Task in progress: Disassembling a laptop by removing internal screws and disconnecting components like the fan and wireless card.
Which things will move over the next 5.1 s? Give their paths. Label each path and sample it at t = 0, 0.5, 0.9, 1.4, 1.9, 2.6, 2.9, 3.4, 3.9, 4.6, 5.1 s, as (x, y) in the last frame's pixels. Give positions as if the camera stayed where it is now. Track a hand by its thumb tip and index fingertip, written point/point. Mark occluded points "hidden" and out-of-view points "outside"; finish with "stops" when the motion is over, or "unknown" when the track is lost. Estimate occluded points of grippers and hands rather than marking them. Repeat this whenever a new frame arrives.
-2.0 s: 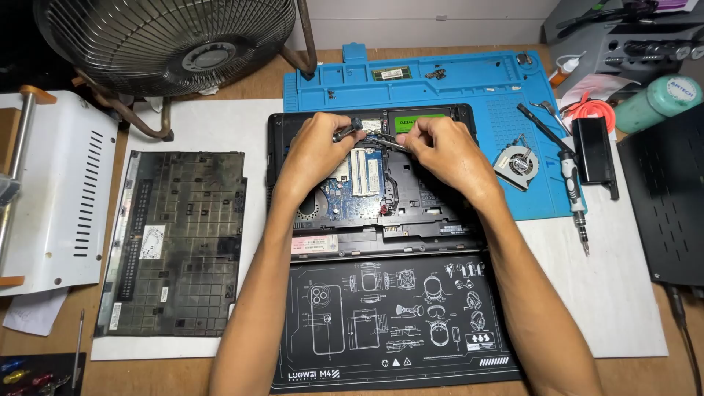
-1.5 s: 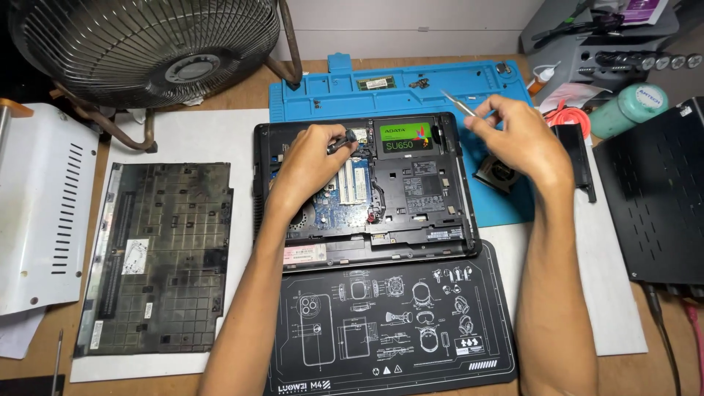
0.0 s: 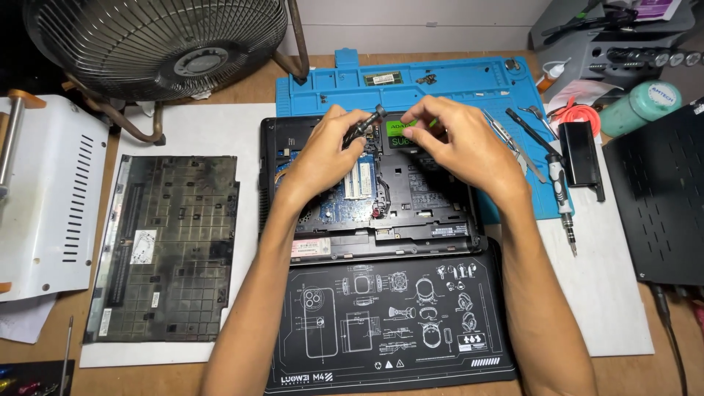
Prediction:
black precision screwdriver with silver cap: (362, 126) (351, 124) (342, 125) stops
left hand: (358, 142)/(376, 123) (350, 136)/(362, 126) (339, 139)/(347, 134) stops
right hand: (410, 133)/(406, 121) (412, 134)/(410, 130) (393, 136)/(389, 132) (383, 127)/(377, 125) (381, 124)/(380, 123) (379, 125)/(382, 125) stops

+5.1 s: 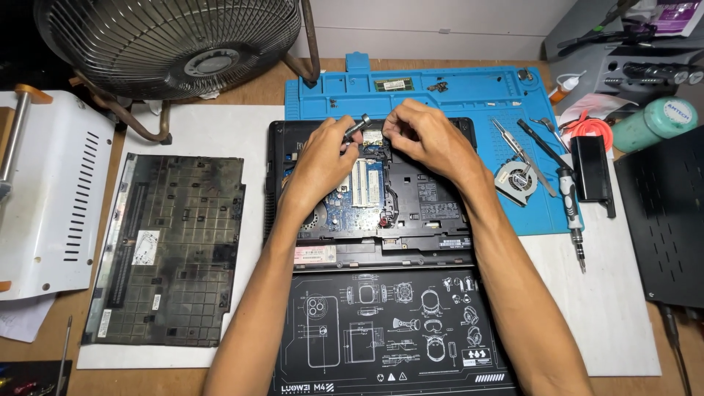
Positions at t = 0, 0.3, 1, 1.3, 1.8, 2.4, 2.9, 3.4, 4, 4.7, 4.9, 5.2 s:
right hand: (388, 136)/(393, 136) (387, 135)/(394, 136) (388, 136)/(396, 134) (385, 136)/(395, 134) (390, 134)/(389, 131) (387, 141)/(385, 135) (387, 146)/(379, 135) (383, 147)/(377, 139) (381, 149)/(373, 140) (397, 126)/(392, 115) (401, 121)/(394, 113) (402, 117)/(398, 112)

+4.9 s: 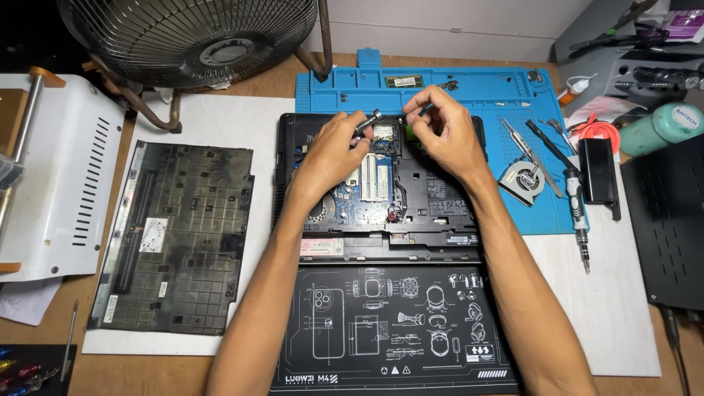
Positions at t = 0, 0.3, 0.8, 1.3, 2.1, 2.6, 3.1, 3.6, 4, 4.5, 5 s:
black precision screwdriver with silver cap: (364, 125) (352, 128) (322, 107) (320, 109) (398, 137) (409, 131) (405, 119) (440, 102) (439, 96) (420, 113) (413, 116)
left hand: (363, 144)/(368, 140) (356, 140)/(363, 139) (318, 113)/(337, 114) (323, 123)/(343, 106) (406, 152)/(398, 140) (417, 144)/(417, 134) (408, 141)/(401, 103) (408, 134)/(398, 119) (366, 130)/(363, 118) (347, 134)/(344, 119) (343, 139)/(344, 114)
right hand: (412, 117)/(406, 109) (413, 113)/(410, 108) (412, 114)/(409, 110) (413, 115)/(409, 110) (422, 105)/(418, 103) (492, 93)/(491, 90) (417, 123)/(408, 117) (448, 93)/(439, 88) (432, 103)/(462, 60) (411, 126)/(433, 89) (409, 128)/(433, 90)

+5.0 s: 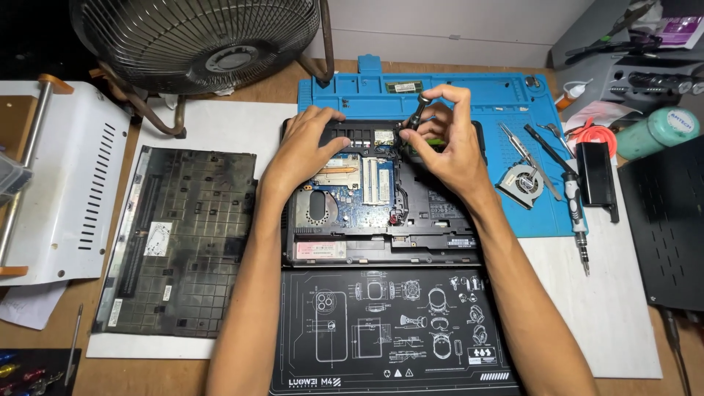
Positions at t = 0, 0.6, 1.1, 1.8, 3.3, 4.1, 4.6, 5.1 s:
black precision screwdriver with silver cap: (414, 120) (417, 131) (415, 134) (409, 127) (411, 123) (408, 122) (410, 121) (416, 118)
left hand: (345, 143)/(345, 118) (349, 142)/(348, 120) (350, 141)/(348, 118) (349, 141)/(348, 119) (376, 149)/(383, 131) (383, 160)/(392, 153) stops
right hand: (409, 131)/(433, 95) (421, 117)/(436, 106) (420, 120)/(434, 110) (401, 134)/(428, 98) (403, 134)/(423, 100) (407, 133)/(423, 99) (409, 131)/(422, 95) (413, 129)/(435, 90)

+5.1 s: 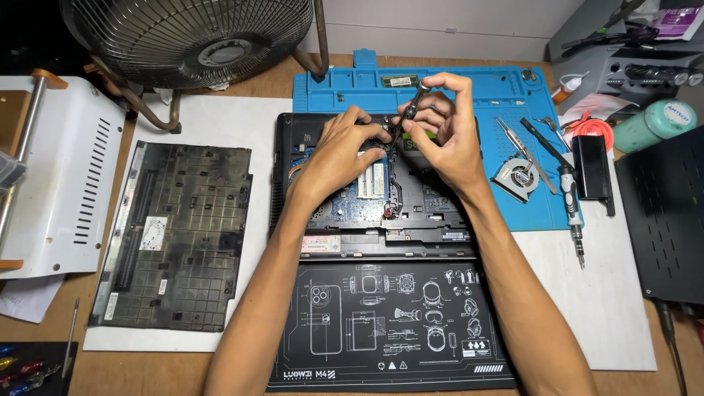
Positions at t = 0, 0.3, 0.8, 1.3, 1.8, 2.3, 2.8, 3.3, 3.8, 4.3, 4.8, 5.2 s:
black precision screwdriver with silver cap: (409, 111) (408, 114) (403, 116) (404, 113) (401, 115) (408, 114) (403, 114) (403, 114) (415, 107) (430, 98) (437, 93) (439, 92)
left hand: (381, 154)/(387, 145) (381, 154)/(388, 145) (381, 155)/(387, 145) (380, 155)/(386, 145) (380, 155)/(387, 145) (381, 156)/(388, 145) (380, 156)/(388, 145) (380, 156)/(386, 145) (386, 145)/(387, 148) (385, 144)/(381, 146) (328, 110)/(328, 108) (333, 98)/(342, 90)
right hand: (407, 122)/(428, 82) (406, 124)/(423, 86) (393, 129)/(412, 96) (397, 126)/(419, 89) (402, 126)/(413, 91) (407, 127)/(424, 88) (395, 128)/(416, 95) (401, 127)/(414, 91) (409, 121)/(439, 83) (421, 107)/(460, 74) (428, 101)/(444, 78) (429, 100)/(443, 79)

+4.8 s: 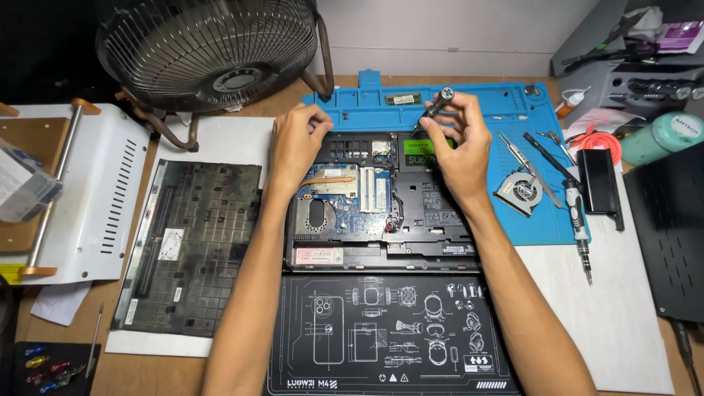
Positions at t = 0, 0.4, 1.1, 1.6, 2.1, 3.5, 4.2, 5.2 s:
black precision screwdriver with silver cap: (432, 111) (433, 111) (419, 120) (413, 121) (407, 122) (402, 106) (405, 107) (395, 110)
left hand: (331, 128)/(331, 126) (337, 116)/(346, 108) (379, 159)/(395, 152) (372, 153)/(382, 146) (373, 152)/(381, 146) stops
right hand: (423, 119)/(438, 97) (424, 118)/(437, 98) (412, 128)/(424, 110) (408, 129)/(419, 111) (396, 134)/(405, 118) (393, 123)/(401, 108) (383, 123)/(396, 112) (386, 121)/(385, 105)

